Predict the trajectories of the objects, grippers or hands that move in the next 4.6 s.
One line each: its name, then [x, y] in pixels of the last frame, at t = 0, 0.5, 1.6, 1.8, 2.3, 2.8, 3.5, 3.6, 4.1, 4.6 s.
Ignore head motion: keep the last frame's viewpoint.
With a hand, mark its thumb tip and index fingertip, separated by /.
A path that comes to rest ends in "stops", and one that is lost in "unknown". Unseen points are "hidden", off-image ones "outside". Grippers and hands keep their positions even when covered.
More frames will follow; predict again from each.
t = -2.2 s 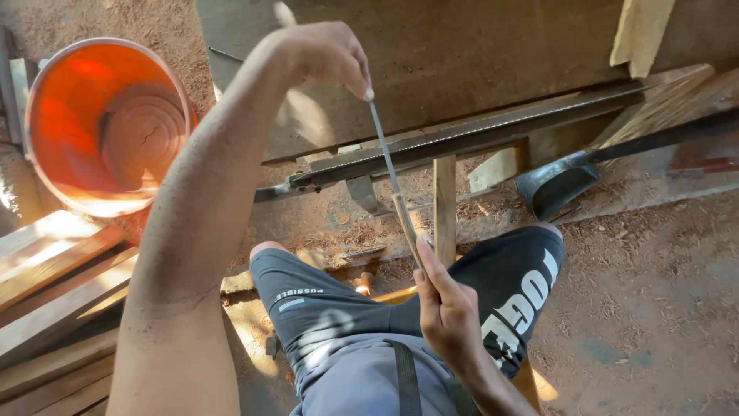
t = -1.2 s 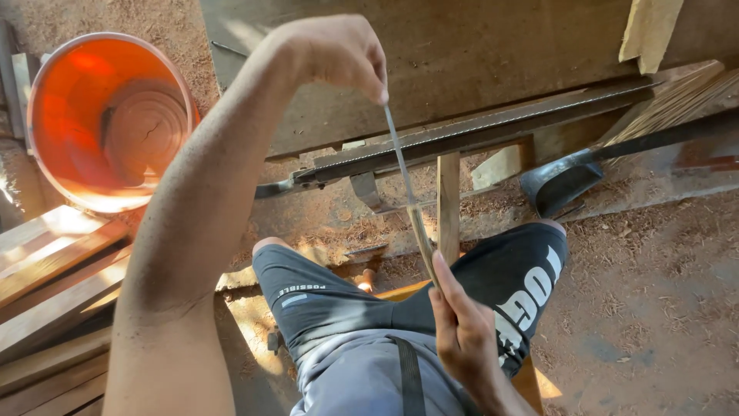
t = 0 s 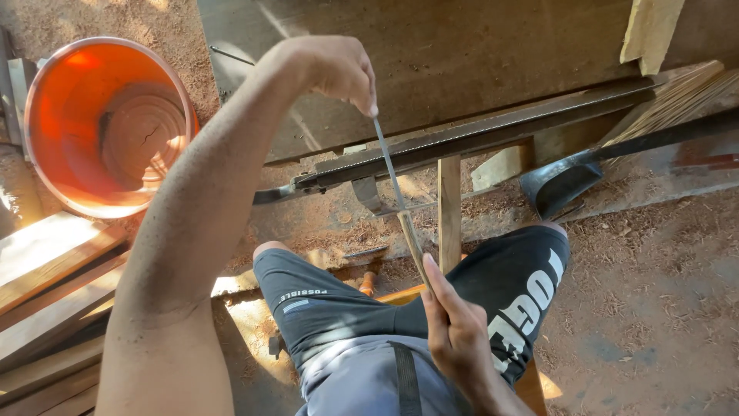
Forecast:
metal file with wooden handle: [403, 211] [414, 246] [401, 212] [393, 184] [404, 234] [402, 220] [396, 196] [401, 219] [394, 210] [402, 249]
left hand: [372, 112]/[374, 110] [378, 148]/[379, 147] [370, 112]/[371, 111] [360, 87]/[360, 79] [366, 134]/[368, 135] [370, 117]/[370, 115] [364, 92]/[364, 87] [365, 118]/[363, 116] [362, 111]/[366, 108] [366, 149]/[368, 144]
right hand: [425, 293]/[430, 255] [442, 330]/[446, 293] [424, 297]/[429, 257] [413, 269]/[420, 230] [429, 318]/[433, 278] [427, 308]/[433, 268] [419, 280]/[424, 242] [425, 308]/[431, 267] [416, 294]/[421, 254] [429, 332]/[431, 298]

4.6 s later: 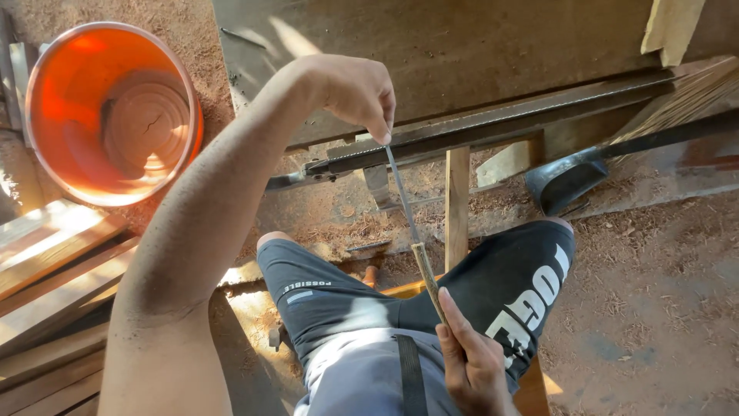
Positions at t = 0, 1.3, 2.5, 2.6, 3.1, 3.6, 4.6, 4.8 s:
metal file with wooden handle: [417, 244] [405, 192] [407, 233] [401, 207] [412, 236] [389, 172] [407, 219] [394, 183]
left hand: [382, 141]/[384, 136] [374, 82]/[374, 78] [372, 132]/[371, 133] [364, 104]/[363, 105] [377, 134]/[374, 133] [358, 68]/[354, 67] [373, 113]/[369, 114] [361, 83]/[359, 80]
right hand: [443, 328]/[446, 293] [426, 281]/[432, 240] [432, 317]/[437, 278] [424, 291]/[429, 252] [438, 322]/[443, 284] [410, 256]/[418, 218] [431, 304]/[434, 264] [418, 268]/[424, 228]

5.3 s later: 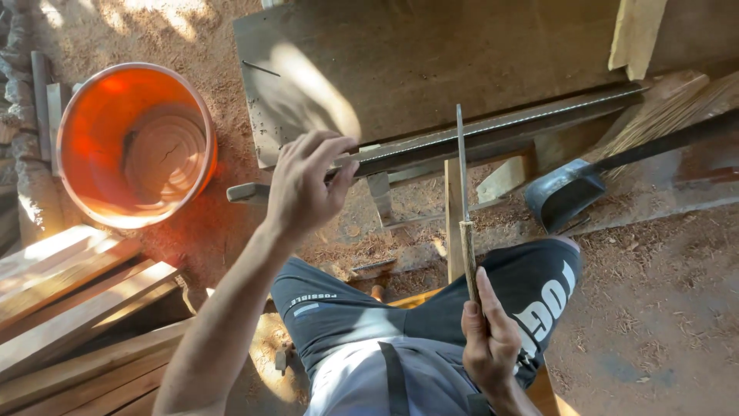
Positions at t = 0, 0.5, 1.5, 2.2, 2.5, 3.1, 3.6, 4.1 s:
metal file with wooden handle: [465, 221] [483, 228] hidden hidden hidden [430, 233] [400, 234] [388, 218]
left hand: [356, 163]/[352, 145] [396, 186]/[388, 131] [441, 158]/[446, 117] [442, 162]/[433, 118] [439, 169]/[435, 134] [385, 120]/[371, 127] [367, 144]/[363, 141] [355, 128]/[355, 126]
right hand: [470, 306]/[482, 271] [485, 309]/[499, 277] unknown

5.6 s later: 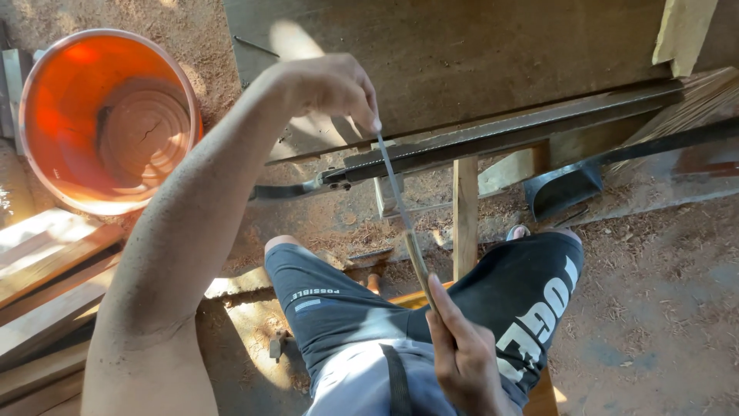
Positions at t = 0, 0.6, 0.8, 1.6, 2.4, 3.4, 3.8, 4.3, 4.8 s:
metal file with wooden handle: [410, 232] [412, 229] [415, 264] [409, 264] [408, 254] [394, 206] [406, 255] [389, 198] [396, 241]
left hand: [373, 133]/[371, 132] [382, 120]/[379, 119] [379, 158]/[377, 157] [374, 159]/[371, 158] [375, 153]/[372, 153] [362, 110]/[366, 111] [372, 147]/[371, 144] [352, 96]/[352, 93] [363, 142]/[363, 142]
right hand: [432, 318]/[436, 277] [437, 319]/[442, 279] [439, 345]/[442, 306] [432, 346]/[437, 312] [435, 343]/[439, 302] [420, 296]/[424, 256] [431, 341]/[435, 300] [410, 289]/[416, 248] [419, 329]/[424, 287]

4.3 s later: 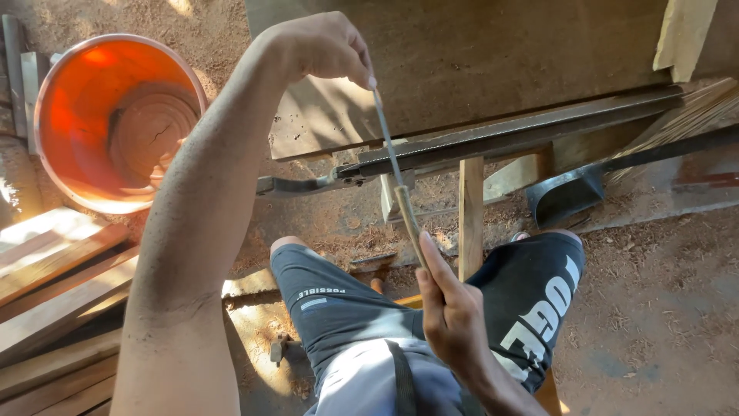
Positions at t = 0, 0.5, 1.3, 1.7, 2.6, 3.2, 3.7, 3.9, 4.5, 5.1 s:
metal file with wooden handle: [401, 186] [407, 228] [405, 222] [400, 209] [411, 257] [401, 219] [391, 197] [405, 196] [433, 249] [426, 201]
left hand: [367, 85]/[366, 83] [376, 131]/[376, 131] [376, 124]/[375, 126] [366, 105]/[364, 100] [376, 149]/[376, 149] [370, 111]/[370, 109] [358, 104]/[360, 104] [368, 87]/[366, 84] [398, 144]/[393, 144] [395, 92]/[392, 92]
right hand: [420, 275]/[426, 235] [428, 316]/[433, 274] [427, 310]/[433, 269] [423, 299]/[430, 258] [437, 342]/[442, 301] [425, 309]/[431, 269] [412, 288]/[418, 246] [425, 288]/[431, 247] [457, 332]/[461, 292] [446, 292]/[453, 252]

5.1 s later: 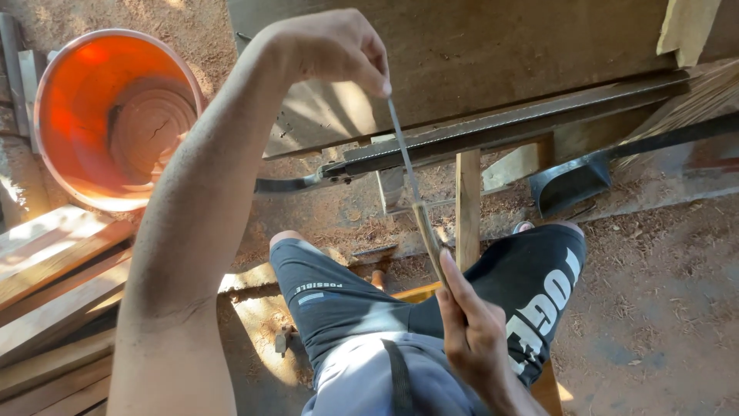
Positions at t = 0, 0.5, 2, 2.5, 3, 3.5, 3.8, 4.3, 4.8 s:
metal file with wooden handle: [418, 202] [405, 207] [421, 238] [421, 211] [417, 215] [469, 221] [464, 240] [432, 242] [419, 207]
left hand: [383, 92]/[380, 92] [372, 112]/[371, 114] [386, 139]/[383, 139] [388, 104]/[385, 104] [383, 113]/[380, 113] [404, 120]/[379, 140] [410, 148]/[377, 150] [402, 128]/[395, 127] [389, 105]/[383, 101]
right hand: [440, 294]/[447, 253] [429, 295]/[434, 255] [447, 326]/[451, 286] [444, 300]/[451, 261] [438, 301]/[444, 260] [480, 309]/[492, 274] [483, 325]/[490, 292] [459, 332]/[463, 293] [441, 296]/[447, 257]

